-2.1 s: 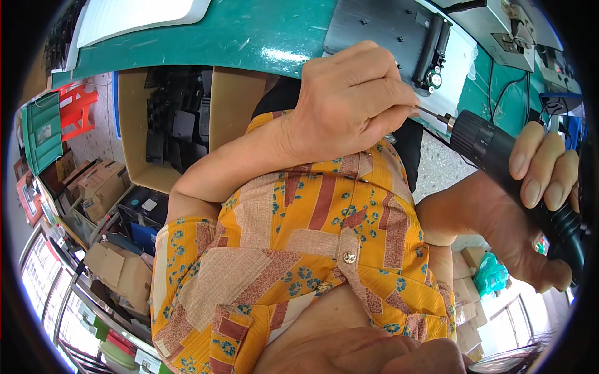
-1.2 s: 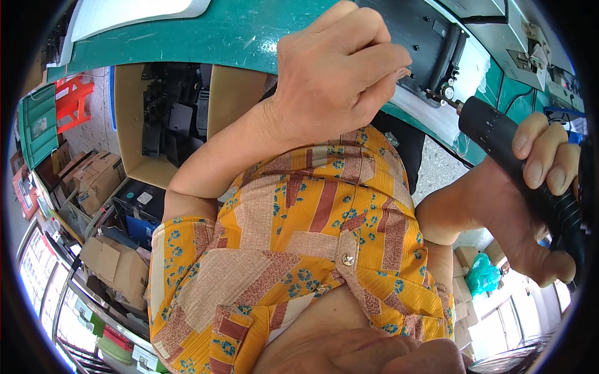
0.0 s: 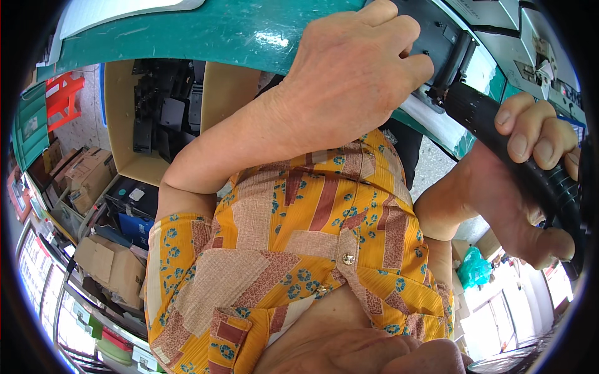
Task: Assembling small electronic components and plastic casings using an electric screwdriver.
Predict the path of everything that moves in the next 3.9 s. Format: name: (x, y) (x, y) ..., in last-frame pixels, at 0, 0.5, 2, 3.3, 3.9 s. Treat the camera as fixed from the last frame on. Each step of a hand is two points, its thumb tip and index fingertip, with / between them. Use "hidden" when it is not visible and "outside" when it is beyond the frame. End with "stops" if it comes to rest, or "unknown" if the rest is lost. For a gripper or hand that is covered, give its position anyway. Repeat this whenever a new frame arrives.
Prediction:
black electric screwdriver: (515, 145) (521, 154) (540, 204) (519, 204) (512, 200)
left hand: (402, 80)/(398, 72) (402, 87)/(403, 79) (384, 56)/(400, 43) (409, 121)/(412, 113) (403, 116)/(406, 109)
right hand: (539, 279)/(563, 164) (540, 295)/(569, 186) (549, 221)/(556, 185) (522, 318)/(563, 237) (506, 331)/(558, 237)

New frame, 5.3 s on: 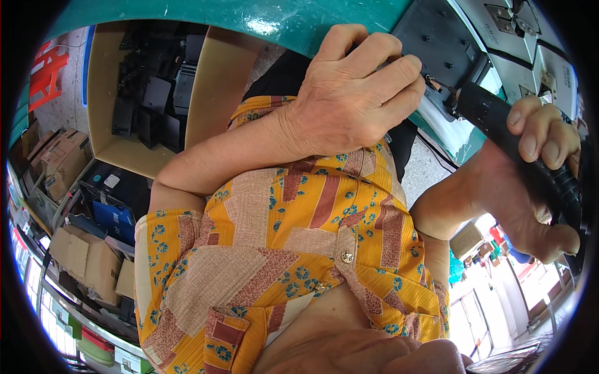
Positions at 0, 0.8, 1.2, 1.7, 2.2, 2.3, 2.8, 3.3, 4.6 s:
black electric screwdriver: (524, 145) (531, 164) (530, 181) (530, 180) (517, 132) (516, 129) (513, 126) (522, 119) (534, 124)
black plastic casing plate with roller: (440, 51) (446, 55) (440, 52) (416, 29) (405, 7) (404, 4) (393, 21) (378, 14) (200, 66)
left hand: (397, 101)/(415, 87) (406, 109)/(416, 100) (406, 103)/(411, 95) (387, 66)/(390, 56) (443, 75)/(440, 55) (436, 80)/(431, 60) (416, 102)/(418, 86) (407, 88)/(395, 69) (194, 80)/(196, 81)
right hand: (531, 290)/(570, 183) (538, 317)/(583, 195) (520, 321)/(575, 194) (545, 220)/(553, 173) (537, 139)/(532, 118) (536, 135)/(529, 113) (542, 135)/(529, 111) (550, 116)/(536, 105) (563, 116)/(550, 111)

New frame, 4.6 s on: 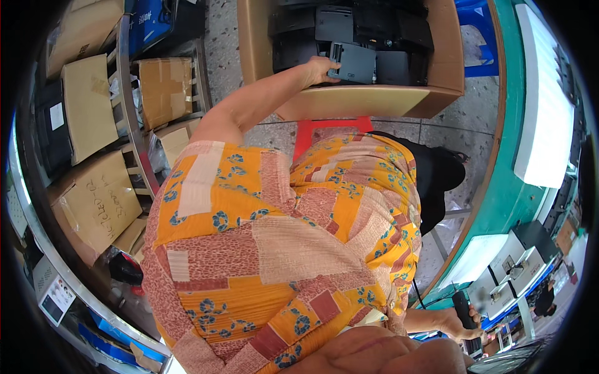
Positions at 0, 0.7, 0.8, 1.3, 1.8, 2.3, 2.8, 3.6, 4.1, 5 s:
black electric screwdriver: (466, 321) (467, 313) (468, 312) (473, 300) (469, 306) (469, 309) (458, 312) (461, 317) (459, 321) (462, 323)
black plastic casing plate with roller: hidden hidden hidden hidden hidden hidden hidden (555, 73) (552, 78) (473, 265)
left hand: (339, 63)/(335, 62) (350, 77)/(335, 72) (357, 92)/(346, 79) (361, 92)/(354, 77) (360, 91)/(352, 75) (362, 82)/(355, 68) (534, 135)/(540, 139) unknown
right hand: (483, 328)/(478, 322) (480, 313)/(479, 311) (482, 313)/(479, 310) (487, 303)/(484, 298) (482, 309)/(478, 303) (480, 308)/(478, 302) (466, 309)/(470, 308) (465, 316)/(468, 312) (462, 321)/(467, 314) (459, 327)/(470, 316)

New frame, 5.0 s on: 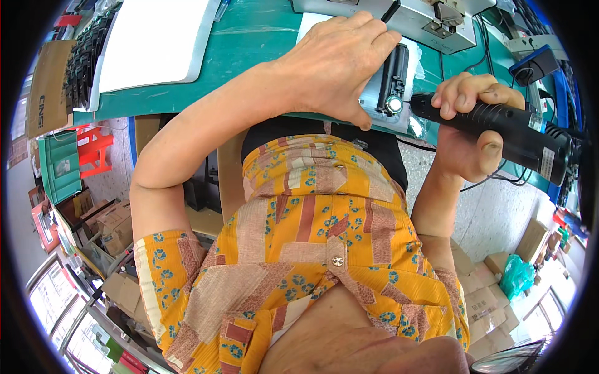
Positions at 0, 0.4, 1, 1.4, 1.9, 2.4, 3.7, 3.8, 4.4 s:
black electric screwdriver: (491, 129) (488, 117) (502, 138) (490, 133) (483, 125) stops
black plastic casing plate with roller: (374, 79) (368, 75) (358, 63) stops
left hand: (362, 106)/(394, 44) (370, 112)/(390, 38) (366, 95)/(390, 58) (369, 99)/(378, 93) (376, 103)/(391, 95) (382, 103)/(394, 96) (378, 94)/(384, 81) (374, 91)/(380, 79) (373, 98)/(375, 94)
right hand: (490, 150)/(492, 91) (501, 157)/(493, 84) (539, 219)/(526, 122) (531, 223)/(517, 112) (523, 206)/(508, 100) (522, 201)/(504, 103) (524, 189)/(506, 100) (525, 190)/(507, 100) (524, 195)/(505, 101)

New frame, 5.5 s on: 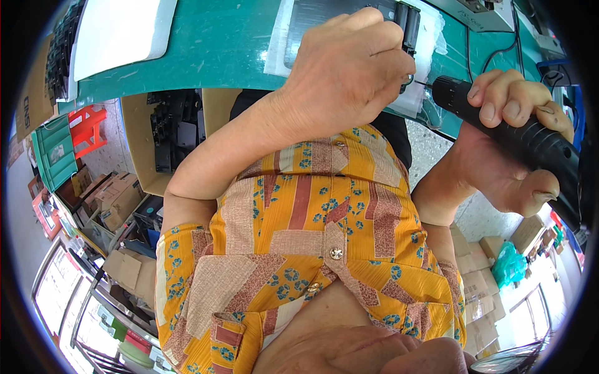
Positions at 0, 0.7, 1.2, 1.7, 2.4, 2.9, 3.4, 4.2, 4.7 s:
black electric screwdriver: (519, 138) (573, 121) hidden hidden (552, 118) (544, 123) (543, 121) (536, 122) (525, 108)
black plastic casing plate with roller: (356, 28) (344, 21) (364, 25) (365, 27) (357, 29) (366, 39) (363, 39) (362, 38) (356, 35)
left hand: (388, 76)/(402, 68) (394, 85)/(410, 77) (374, 93)/(385, 56) (374, 93)/(387, 61) (380, 102)/(397, 87) (385, 108)/(418, 93) (393, 106)/(418, 93) (391, 108)/(416, 94) (392, 114)/(414, 96)

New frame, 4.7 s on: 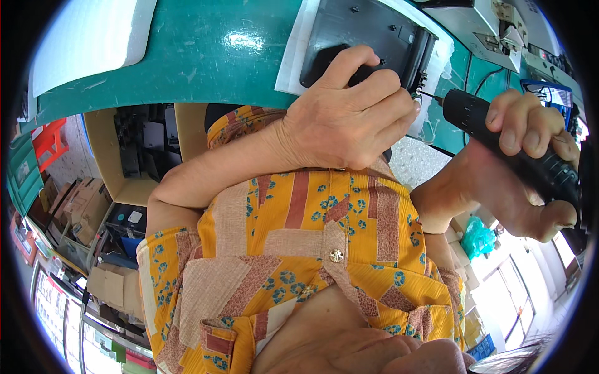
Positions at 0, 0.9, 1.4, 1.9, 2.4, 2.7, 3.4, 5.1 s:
black electric screwdriver: (519, 151) (520, 185) (521, 177) (537, 164) (530, 177) (524, 178) (511, 173) hidden
black plastic casing plate with roller: (370, 49) (372, 46) (368, 45) (378, 45) (369, 49) (353, 45) (337, 39) (324, 30)
left hand: (386, 124)/(411, 109) (391, 120)/(412, 110) (395, 114)/(412, 106) (405, 118)/(406, 107) (412, 117)/(411, 107) (396, 116)/(405, 97) (368, 96)/(378, 74) (353, 95)/(370, 84)
right hand: (547, 260)/(556, 161) (524, 301)/(560, 189) (535, 283)/(560, 180) (561, 261)/(576, 172) (546, 271)/(564, 186) (540, 267)/(561, 180) (513, 265)/(551, 169) unknown

